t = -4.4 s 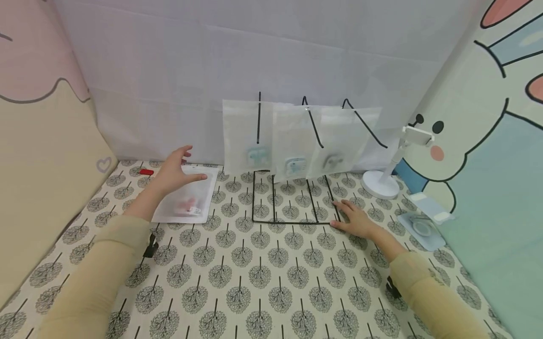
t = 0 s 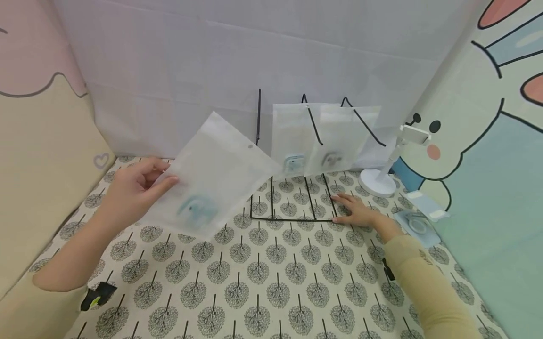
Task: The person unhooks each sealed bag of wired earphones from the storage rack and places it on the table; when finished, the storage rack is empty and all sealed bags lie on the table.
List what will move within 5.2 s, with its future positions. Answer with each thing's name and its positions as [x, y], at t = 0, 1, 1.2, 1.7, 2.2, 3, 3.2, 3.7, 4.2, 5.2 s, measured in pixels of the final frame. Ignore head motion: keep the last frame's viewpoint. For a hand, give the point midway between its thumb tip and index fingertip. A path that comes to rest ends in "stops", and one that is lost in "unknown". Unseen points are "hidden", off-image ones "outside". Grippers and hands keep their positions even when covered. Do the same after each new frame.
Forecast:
sealed bag with teal earphones: [210, 179] [161, 235] [153, 246] [136, 267] [135, 279] [138, 277] [142, 275] stops
left hand: [174, 179] [137, 220] [130, 227] [120, 248] [121, 261] [125, 263] [128, 262] [133, 247] [175, 194] [259, 153]

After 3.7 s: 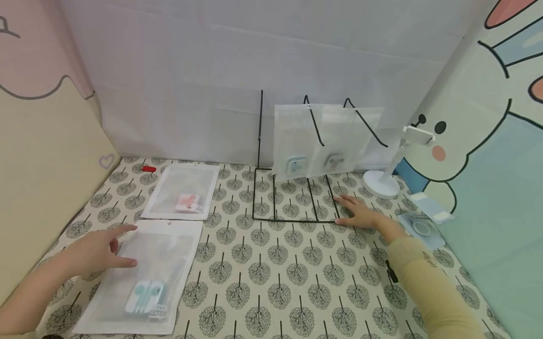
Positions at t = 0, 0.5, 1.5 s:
left hand: [137, 246] [177, 195] [261, 154]

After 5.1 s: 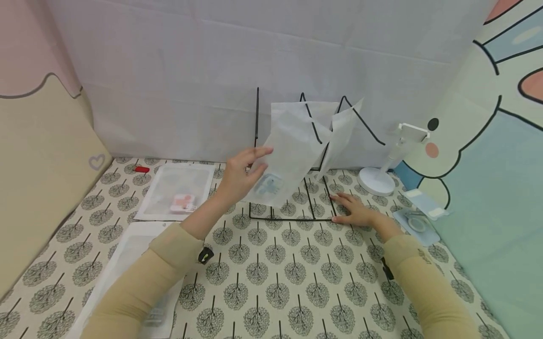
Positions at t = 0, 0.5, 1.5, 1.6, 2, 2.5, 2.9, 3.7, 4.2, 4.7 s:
sealed bag with blue earphones: [287, 158] [287, 163] [283, 180] [283, 181] [272, 187] [256, 207] [240, 240] [224, 268] [227, 277] [229, 279]
left hand: [268, 157] [267, 168] [263, 184] [261, 184] [249, 189] [234, 206] [224, 230] [208, 256] [207, 271] [209, 261]

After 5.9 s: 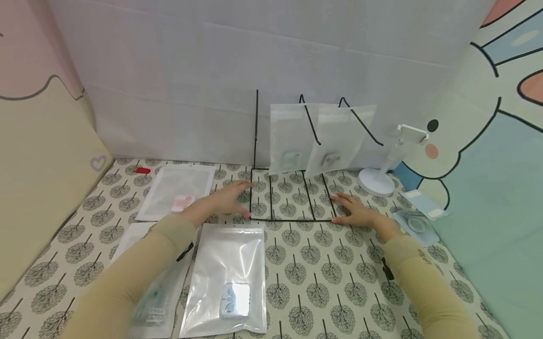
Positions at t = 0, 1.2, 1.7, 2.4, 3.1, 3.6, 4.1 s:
right hand: [331, 208] [325, 190] [300, 177] [299, 158] [315, 143] [318, 145] [311, 163]

